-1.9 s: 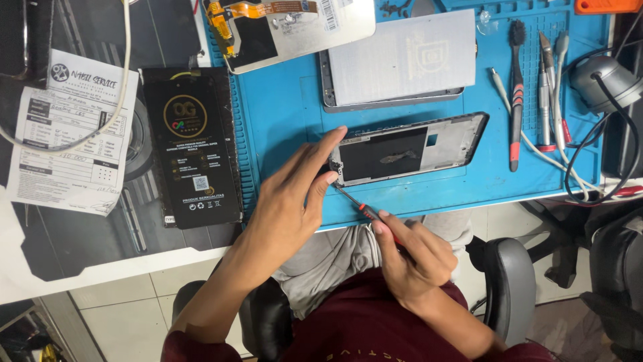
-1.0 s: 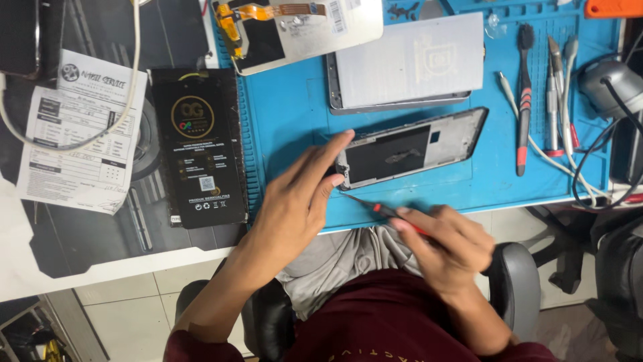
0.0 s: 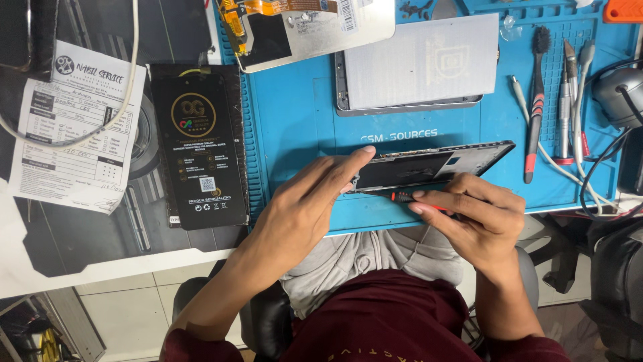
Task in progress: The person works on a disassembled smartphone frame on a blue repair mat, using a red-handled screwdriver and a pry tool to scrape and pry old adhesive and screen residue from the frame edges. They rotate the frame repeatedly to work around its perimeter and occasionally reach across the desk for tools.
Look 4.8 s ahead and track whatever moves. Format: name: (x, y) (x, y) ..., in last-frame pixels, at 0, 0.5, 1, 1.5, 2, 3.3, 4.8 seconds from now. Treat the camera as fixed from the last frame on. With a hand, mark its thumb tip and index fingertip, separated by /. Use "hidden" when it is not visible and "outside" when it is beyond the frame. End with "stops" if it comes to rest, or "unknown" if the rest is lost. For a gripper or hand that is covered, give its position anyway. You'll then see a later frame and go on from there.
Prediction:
disassembled smartphone frame: (428, 168) (430, 169) (429, 173) (429, 172) (427, 173) (418, 153) (419, 156)
red and black screwdriver: (427, 202) (427, 203) (415, 203) (421, 203) (411, 203) (416, 191) (416, 199)
left hand: (335, 189)/(366, 146) (337, 189)/(366, 149) (334, 190)/(365, 151) (334, 190)/(365, 150) (342, 186)/(362, 146) (344, 173)/(350, 124) (345, 179)/(353, 132)
right hand: (414, 207)/(424, 190) (414, 209)/(423, 191) (406, 212)/(411, 193) (409, 212)/(416, 191) (399, 212)/(407, 191) (399, 195)/(403, 175) (405, 205)/(407, 186)

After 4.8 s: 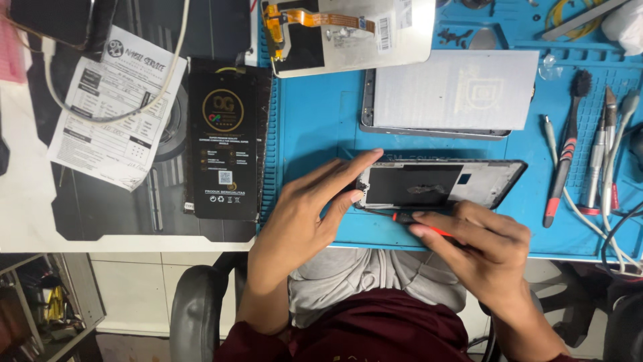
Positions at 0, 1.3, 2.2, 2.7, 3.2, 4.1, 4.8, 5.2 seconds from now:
disassembled smartphone frame: (439, 183) (438, 178) (438, 167) (442, 175) (442, 179) (440, 173) stops
red and black screwdriver: (429, 225) (431, 211) (419, 183) (415, 177) (423, 180) (419, 187) (426, 183) (429, 183)
left hand: (361, 194)/(375, 150) (366, 189)/(382, 138) (363, 186)/(379, 137) (362, 187)/(381, 136) (365, 187)/(383, 137) (364, 190)/(377, 141) stops
right hand: (417, 229)/(422, 210) (419, 214)/(425, 196) (405, 192)/(420, 168) (402, 183)/(412, 171) (409, 184)/(425, 169) (405, 189)/(422, 174) (406, 187)/(425, 173) (409, 186)/(429, 170)

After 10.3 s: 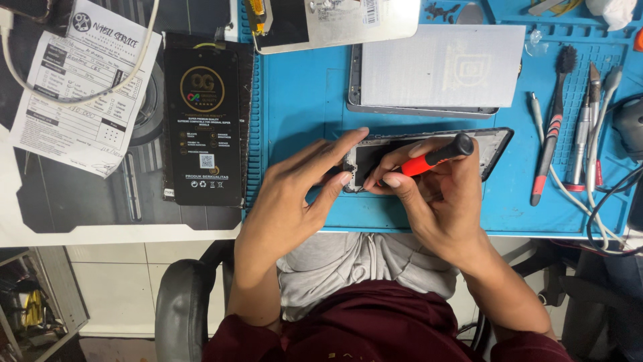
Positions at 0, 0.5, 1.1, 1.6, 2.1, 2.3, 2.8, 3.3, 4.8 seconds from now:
disassembled smartphone frame: (425, 153) (426, 154) (425, 154) (424, 154) (425, 154) (424, 154) (425, 155) (425, 156) (452, 175)
left hand: (351, 177)/(362, 128) (351, 177)/(362, 129) (350, 177)/(361, 128) (349, 177)/(361, 128) (349, 177)/(360, 128) (349, 177)/(361, 129) (350, 177)/(361, 129) (351, 177)/(362, 129) (419, 186)/(401, 108)
right hand: (392, 177)/(416, 152) (392, 177)/(416, 154) (395, 180)/(418, 157) (400, 176)/(422, 153) (397, 179)/(418, 156) (396, 180)/(417, 156) (395, 179)/(418, 157) (403, 176)/(425, 153) (496, 168)/(515, 171)

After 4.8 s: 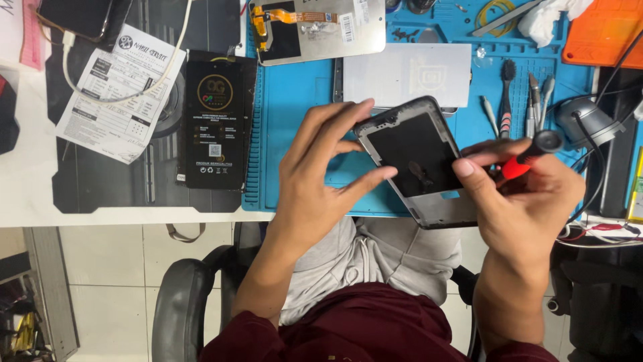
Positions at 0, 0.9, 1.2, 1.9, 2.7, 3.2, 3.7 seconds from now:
disassembled smartphone frame: (420, 163) (419, 177) (409, 183) (392, 163) (417, 160) (421, 162) (422, 163)
red and black screwdriver: hidden hidden hidden hidden (437, 245) (406, 256) (406, 257)
left hand: (391, 169)/(368, 100) (372, 171)/(362, 126) (341, 143)/(344, 119) (356, 164)/(340, 145) (358, 181)/(340, 173) (362, 183)/(346, 174) (363, 183)/(347, 176)
right hand: (460, 162)/(476, 164) (457, 174)/(473, 190) (446, 182)/(460, 189) (425, 156)/(443, 145) (395, 216)/(420, 217) (377, 216)/(391, 215) (376, 217)/(390, 216)

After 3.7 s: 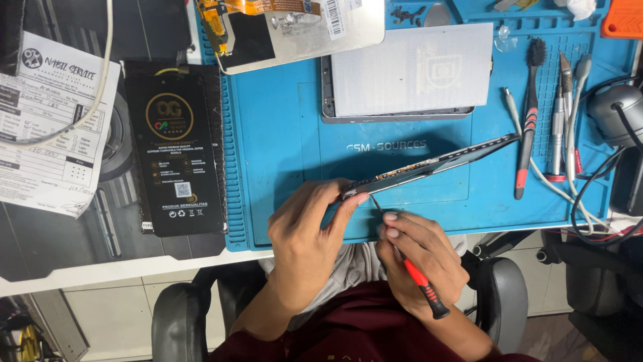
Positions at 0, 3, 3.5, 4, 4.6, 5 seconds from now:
disassembled smartphone frame: (430, 167) (408, 149) (409, 150) (416, 151) (424, 160) (425, 165)
left hand: (361, 193)/(343, 187) (367, 172)/(348, 151) (369, 172)/(351, 153) (368, 177)/(349, 156) (359, 190)/(344, 179) (360, 193)/(344, 183)

